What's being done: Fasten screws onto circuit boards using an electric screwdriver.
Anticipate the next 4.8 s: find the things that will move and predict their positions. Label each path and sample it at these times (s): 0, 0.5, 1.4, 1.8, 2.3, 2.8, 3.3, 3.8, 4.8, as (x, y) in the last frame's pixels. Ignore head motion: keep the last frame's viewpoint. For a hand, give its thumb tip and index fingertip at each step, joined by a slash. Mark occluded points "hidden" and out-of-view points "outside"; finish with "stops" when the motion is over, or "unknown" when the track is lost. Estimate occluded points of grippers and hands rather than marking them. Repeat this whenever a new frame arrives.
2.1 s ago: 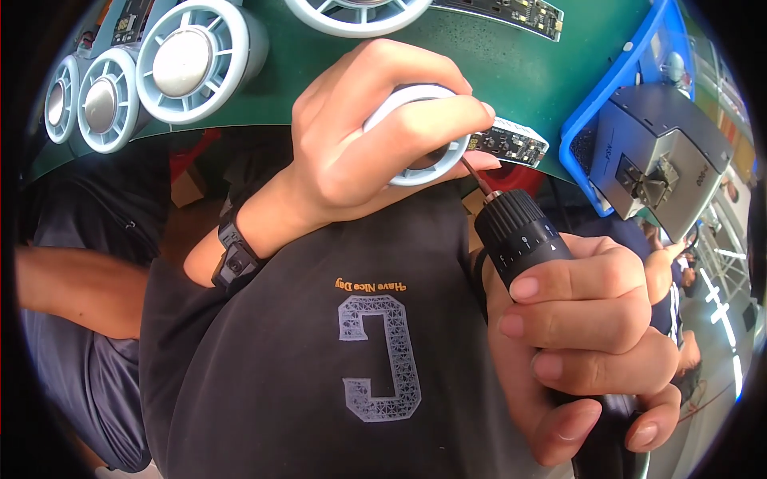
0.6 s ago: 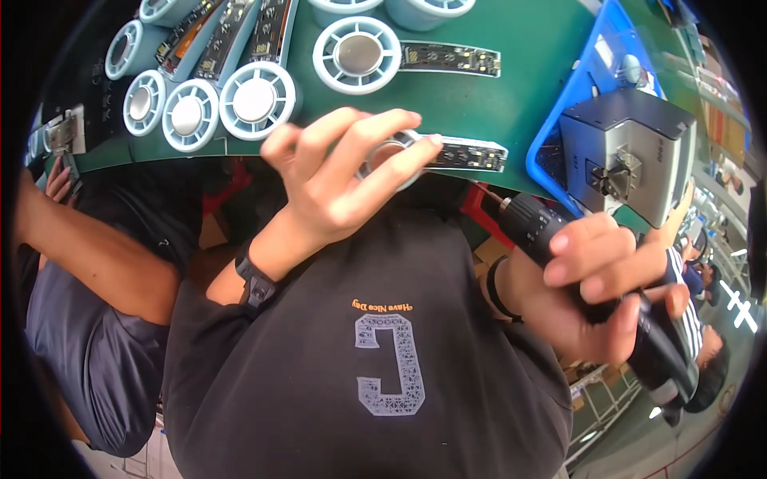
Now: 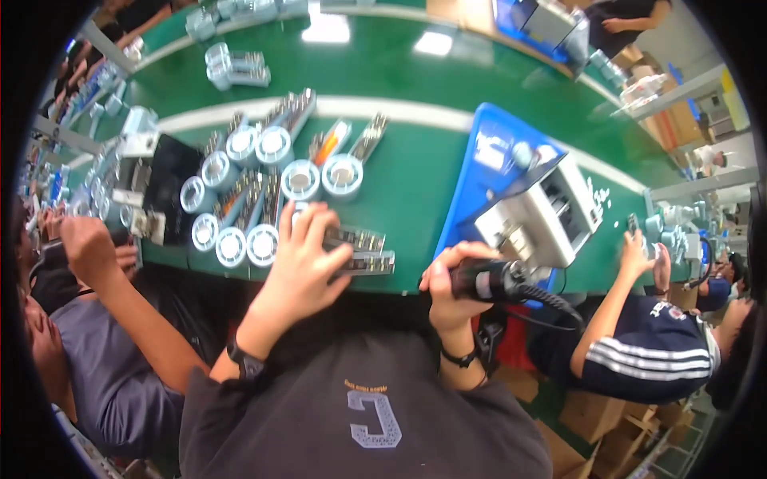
black electric screwdriver: (485, 280) (510, 259) (474, 316) (450, 269) (571, 297) (561, 250) (529, 265) (473, 266) (453, 254)
light blue handheld fan with exposed circuit board: (342, 260) (404, 183) (403, 54) (403, 54) hidden hidden hidden hidden hidden
light blue handheld fan with exposed circuit board: (333, 236) (387, 135) (392, 33) (392, 33) hidden hidden hidden hidden hidden
light blue handheld fan with exposed circuit board: (352, 162) (358, 154) (367, 141) (374, 194) (371, 232) (379, 256) (385, 262) stops
left hand: (344, 276)/(343, 253) (417, 206)/(414, 170) (381, 182)/(374, 144) (369, 218)/(386, 191) (368, 238)/(384, 224) (386, 253)/(400, 246) (383, 255)/(397, 248) (384, 254)/(391, 243) (380, 258)/(392, 243)
right hand: (437, 262)/(465, 244) (465, 264)/(491, 232) (425, 316)/(474, 273) (399, 283)/(442, 234) (590, 329)/(616, 255) (581, 283)/(588, 209) (559, 294)/(554, 218) (490, 312)/(497, 222) (466, 298)/(463, 223)

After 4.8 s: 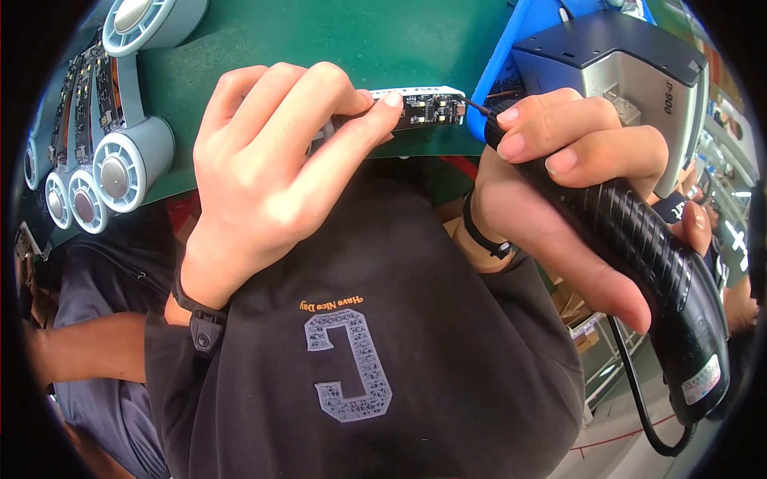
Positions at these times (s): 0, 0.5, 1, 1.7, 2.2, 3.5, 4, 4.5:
black electric screwdriver: (617, 234) (666, 276) (690, 232) (602, 249) (601, 245) (659, 276) (681, 234) (557, 311)
light blue handheld fan with exposed circuit board: (360, 114) (393, 104) (399, 106) (364, 125) (364, 124) (358, 119) (355, 120) (326, 137)
left hand: (360, 127)/(395, 97) (386, 123)/(419, 97) (391, 124)/(424, 98) (362, 134)/(387, 109) (364, 134)/(389, 106) (360, 118)/(388, 79) (365, 121)/(342, 51) (344, 135)/(312, 71)
right hand: (608, 375)/(715, 237) (663, 367)/(722, 291) (702, 322)/(708, 220) (621, 375)/(705, 263) (610, 375)/(701, 255) (660, 371)/(719, 290) (693, 321)/(688, 209) (568, 457)/(662, 412)

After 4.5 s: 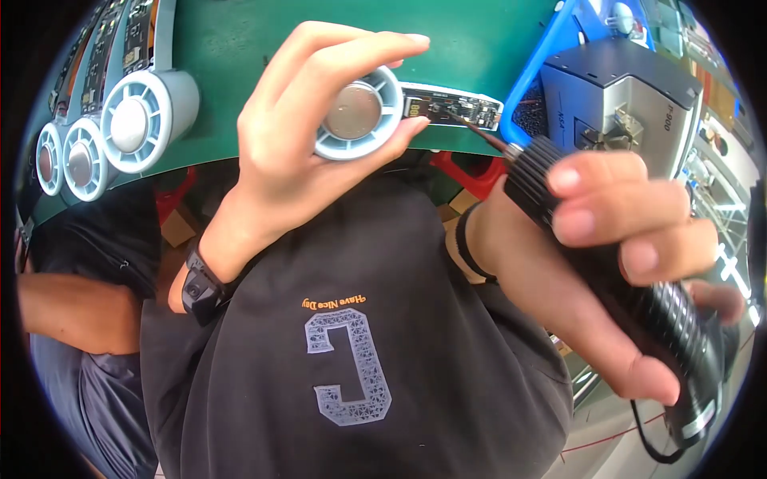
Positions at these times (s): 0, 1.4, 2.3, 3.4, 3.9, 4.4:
black electric screwdriver: (623, 281) (588, 235) (661, 256) (546, 328) (629, 368) (661, 323)
light blue handheld fan with exposed circuit board: (395, 110) (403, 111) (397, 107) (395, 109) (280, 19) (282, 18)
left hand: (402, 115)/(414, 34) (395, 122)/(403, 49) (408, 116)/(426, 52) (380, 127)/(395, 75) (252, 62)/outside outside
right hand: (634, 417)/(727, 320) (568, 436)/(741, 161) (689, 339)/(710, 212) (527, 444)/(712, 357) (610, 442)/(715, 363) (650, 365)/(697, 256)

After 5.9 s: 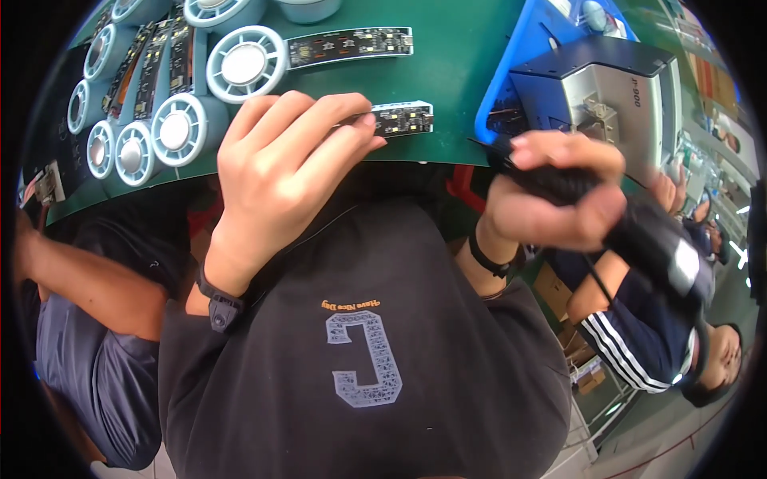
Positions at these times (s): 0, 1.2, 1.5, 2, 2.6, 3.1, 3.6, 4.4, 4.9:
black electric screwdriver: (611, 222) (562, 201) (549, 177) (543, 164) (666, 211) (596, 209) (530, 192) (573, 204) (670, 177)
light blue handheld fan with exposed circuit board: (354, 123) (363, 138) (364, 142) (366, 140) (368, 123) (367, 134) (366, 139) (364, 130) (382, 119)
left hand: (360, 143)/(359, 126) (363, 145)/(358, 132) (362, 146)/(354, 138) (365, 141)/(357, 134) (391, 132)/(388, 120) (369, 142)/(368, 129) (365, 145)/(362, 134) (376, 138)/(374, 126) (396, 125)/(408, 112)
right hand: (634, 201)/(641, 139) (644, 277)/(638, 165) (624, 224)/(622, 120) (605, 203)/(612, 111) (700, 218)/(681, 179) (667, 248)/(657, 170) (604, 234)/(604, 143) (632, 240)/(631, 183) (699, 171)/(668, 150)

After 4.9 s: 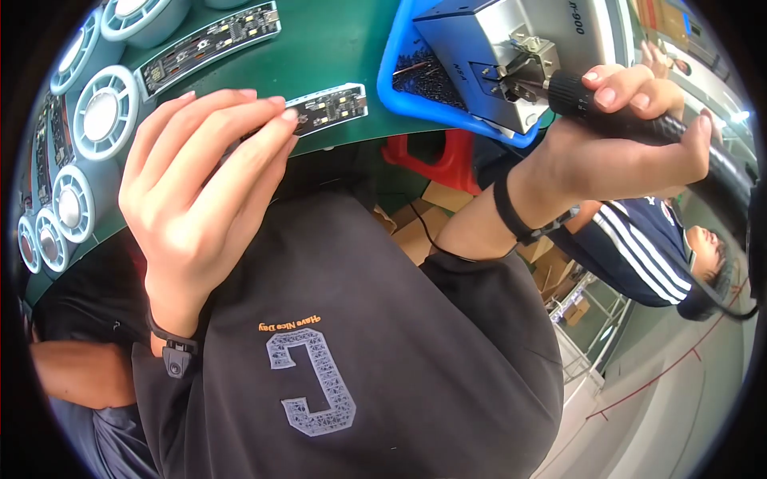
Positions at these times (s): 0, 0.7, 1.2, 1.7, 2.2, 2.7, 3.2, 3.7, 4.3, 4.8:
black electric screwdriver: (665, 138) (229, 358) (207, 349) (146, 351) (214, 305) (668, 173) (625, 248) (669, 148) (319, 361) (201, 368)
light blue handheld fan with exposed circuit board: (270, 123) (206, 180) (204, 180) (209, 182) (216, 174) (241, 141) (240, 149) (233, 151) (223, 173) (226, 177)
left hand: (277, 131)/(281, 113) (232, 174)/(174, 134) (226, 172)/(180, 142) (230, 177)/(181, 148) (240, 175)/(184, 140) (265, 136)/(221, 98) (263, 144)/(218, 113) (259, 144)/(214, 115) (250, 175)/(192, 142) (246, 177)/(195, 150)

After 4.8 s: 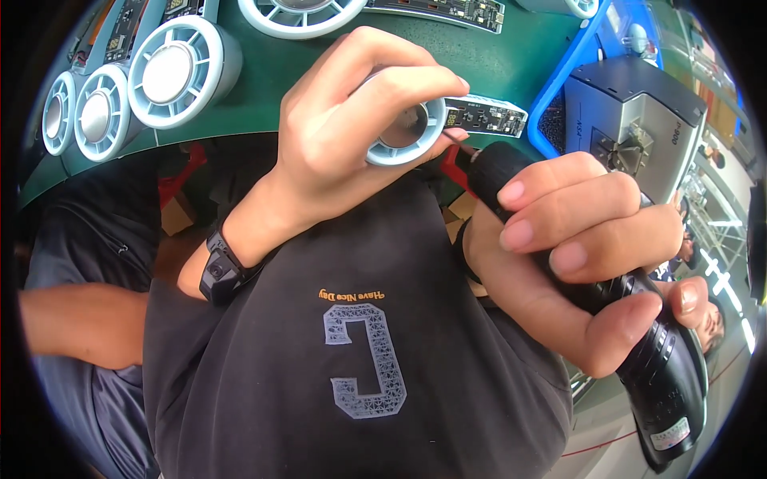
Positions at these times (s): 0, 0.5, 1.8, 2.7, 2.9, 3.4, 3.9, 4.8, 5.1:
black electric screwdriver: (611, 293) (612, 316) (598, 336) (578, 340) (587, 330) (567, 344) (649, 410) (667, 412) (676, 400)
light blue handheld fan with exposed circuit board: (441, 120) (441, 118) (438, 126) (440, 130) (439, 124) (433, 125) (452, 140) hidden hidden
left hand: (438, 129)/(453, 79) (446, 137)/(464, 93) (452, 168)/(459, 156) (427, 154)/(493, 99) (425, 133)/(491, 74) (409, 124)/(468, 82) (425, 158)/(476, 123) unknown
right hand: (639, 361)/(709, 295) (649, 378)/(701, 337) (624, 428)/(680, 373) (597, 428)/(671, 398) (601, 404)/(680, 385) (593, 371)/(665, 367) (656, 388)/(718, 362) (667, 421)/(684, 407) (676, 410)/(692, 400)

